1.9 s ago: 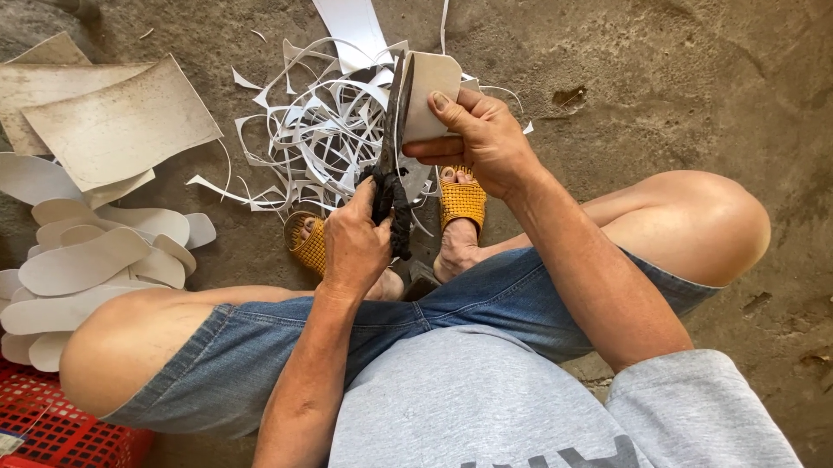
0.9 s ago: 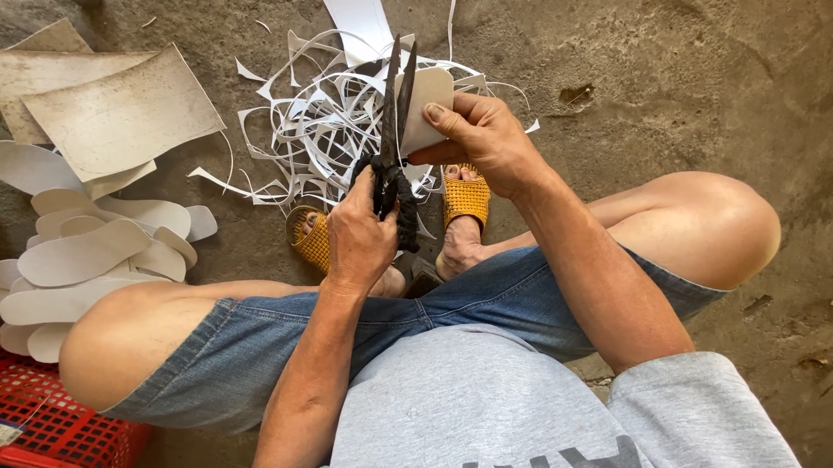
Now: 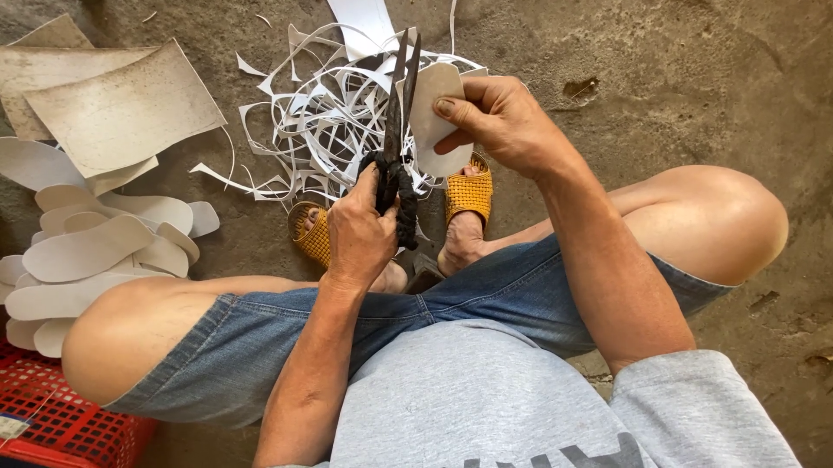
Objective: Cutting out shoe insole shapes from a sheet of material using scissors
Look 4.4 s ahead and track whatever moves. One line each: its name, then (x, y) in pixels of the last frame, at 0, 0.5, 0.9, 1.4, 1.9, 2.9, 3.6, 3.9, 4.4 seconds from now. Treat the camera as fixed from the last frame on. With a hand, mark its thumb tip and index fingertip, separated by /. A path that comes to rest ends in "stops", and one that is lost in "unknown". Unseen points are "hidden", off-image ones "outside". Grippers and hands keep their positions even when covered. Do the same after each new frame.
large black scissors: (392, 151) (406, 159) (411, 161) (414, 162) (363, 146) (300, 199) (233, 232) (166, 230) (220, 191)
white cut-out insole: (440, 120) (465, 108) (468, 107) (470, 117) (481, 113) (397, 74) (81, 278) stops
left hand: (394, 197)/(389, 174) (399, 206)/(395, 178) (400, 211)/(398, 182) (395, 216)/(397, 191) (383, 188)/(363, 172) (365, 237)/(352, 192) (267, 232)/(243, 219) (234, 230)/(204, 197) (284, 211)/(276, 181)
right hand: (437, 105)/(426, 113) (466, 104)/(465, 118) (477, 111)/(472, 117) (468, 119)/(479, 128) (491, 62)/(477, 70) (455, 26)/(464, 34) (317, 190)/(296, 195) (326, 145)/(328, 137) outside

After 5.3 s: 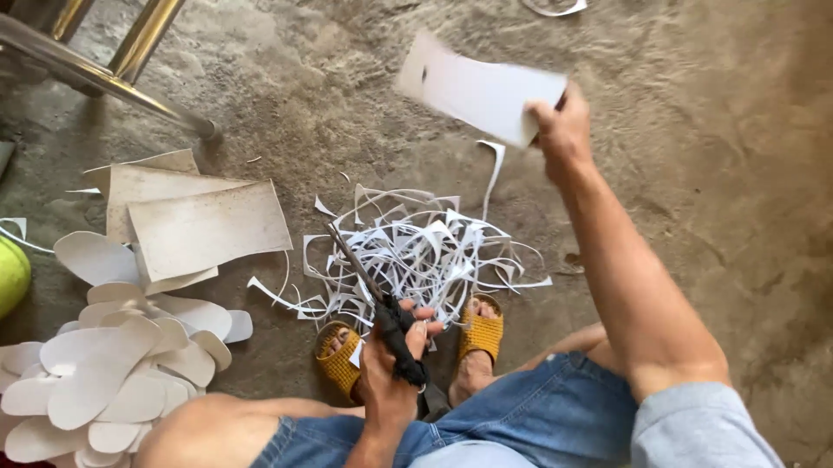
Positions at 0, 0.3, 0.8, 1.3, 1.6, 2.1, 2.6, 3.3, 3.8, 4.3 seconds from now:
large black scissors: (380, 300) (381, 312) (360, 291) (379, 302) (425, 307) (432, 308) (322, 271) (390, 288) (428, 307) (418, 336)
white sheet with traced insole outline: (479, 91) (427, 210) (392, 259) (413, 269) (466, 285) (461, 323) (431, 306) (481, 304) (470, 322) (488, 325)
left hand: (418, 325)/(413, 304) (442, 329)/(404, 306) (406, 320)/(384, 318) (416, 325)/(402, 324) (438, 350)/(435, 330) (431, 343)/(421, 330) (371, 296)/(352, 279) (430, 320)/(412, 297) (464, 351)/(444, 324) (446, 371)/(431, 341)
right hand: (530, 104)/(539, 84) (466, 267)/(465, 262) outside outside (528, 369)/(536, 349) (492, 283)/(492, 266) (491, 316)/(494, 291) (496, 277)/(514, 255) (477, 299)/(485, 243) (487, 303)/(502, 244)

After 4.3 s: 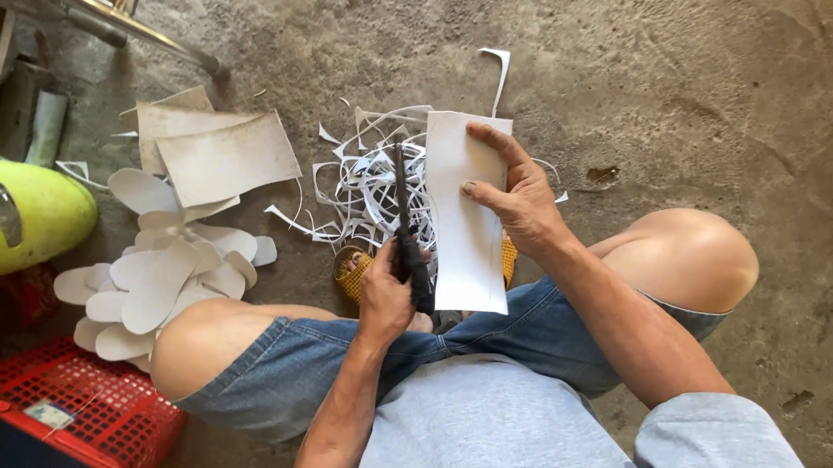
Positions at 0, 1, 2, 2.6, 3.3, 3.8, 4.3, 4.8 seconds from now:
large black scissors: (405, 234) (423, 224) stops
white sheet with traced insole outline: (467, 214) (469, 229) (473, 230) (473, 230) (492, 223) (506, 224) (507, 228) (512, 238)
right hand: (462, 188)/(475, 126) (465, 205)/(463, 153) (465, 206)/(464, 156) (457, 215)/(453, 163) (486, 206)/(476, 153) (494, 209)/(473, 171) (490, 191)/(496, 149) (484, 202)/(474, 171)

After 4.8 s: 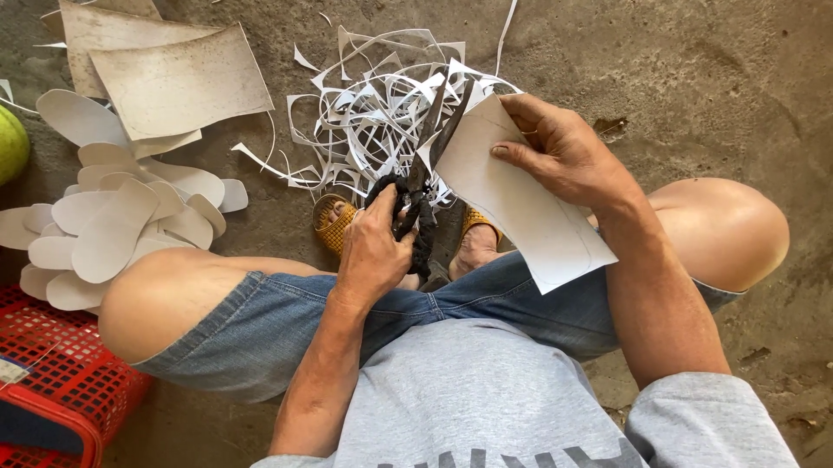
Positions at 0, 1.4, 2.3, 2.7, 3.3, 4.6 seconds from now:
white sheet with traced insole outline: (521, 192) (563, 120) (562, 116) (548, 127) (577, 88) (559, 63)
left hand: (415, 233)/(398, 186) (431, 213)/(414, 182) (429, 223)/(414, 186) (427, 217)/(400, 174) (424, 222)/(414, 187) (437, 227)/(421, 192)
right hand: (492, 150)/(483, 111) (474, 146)/(460, 139) (468, 129)/(453, 133) (460, 147)/(449, 147) (476, 124)/(478, 111) (474, 111)/(487, 90)

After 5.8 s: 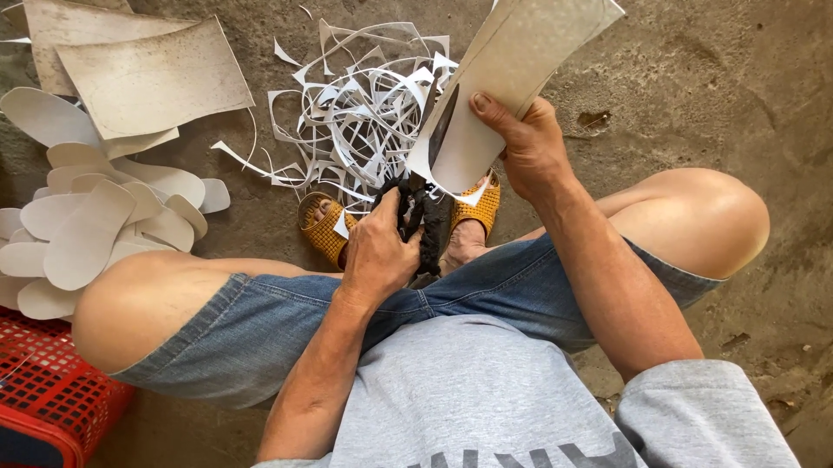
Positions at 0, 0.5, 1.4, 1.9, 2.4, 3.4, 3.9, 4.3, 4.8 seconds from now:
large black scissors: (415, 182) (416, 184) (409, 189) (411, 189) (410, 187) (411, 184) (409, 180) (400, 170) (407, 171)
white sheet with traced insole outline: (510, 68) (510, 67) (466, 72) (475, 84) (470, 90) (460, 97) (453, 110) (452, 100) (478, 93)
left hand: (423, 229)/(408, 198) (416, 224)/(407, 202) (419, 220)/(411, 205) (415, 229)/(404, 202) (411, 226)/(403, 211) (418, 230)/(402, 194) (413, 225)/(401, 196) (402, 218)/(380, 180) (405, 221)/(386, 178)
right hand: (476, 103)/(475, 92) (479, 101)/(475, 88) (514, 75)/(546, 47) (480, 109)/(517, 24) (473, 115)/(508, 32) (456, 133)/(488, 44) (454, 138)/(477, 57) (471, 109)/(473, 78) (511, 73)/(450, 96)

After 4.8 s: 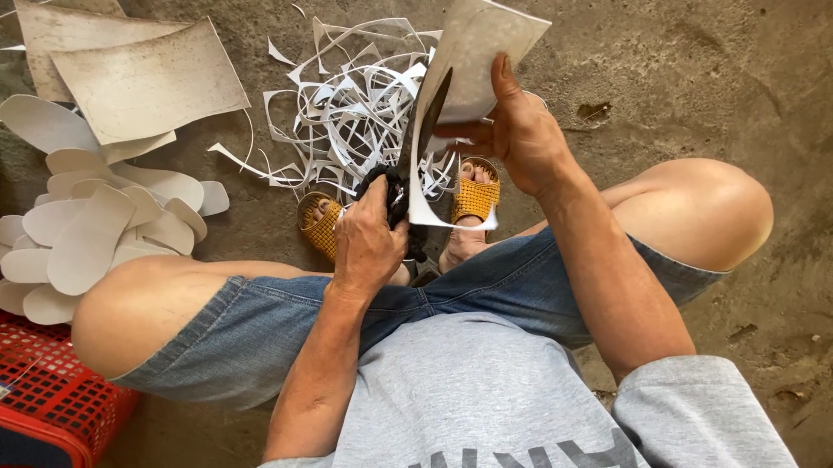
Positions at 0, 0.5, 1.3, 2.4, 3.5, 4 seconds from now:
white sheet with traced insole outline: (471, 85) (455, 93) (447, 103) (447, 120) (445, 125) (440, 131)
left hand: (402, 218)/(382, 174) (421, 210)/(393, 183) (414, 211)/(403, 195) (401, 210)/(390, 182) (409, 215)/(399, 187) (414, 208)/(399, 184)
right hand: (502, 63)/(444, 89) (478, 81)/(443, 114) (463, 91)/(435, 130) (469, 91)/(460, 114) (458, 100)/(445, 120) (453, 110)/(437, 116)

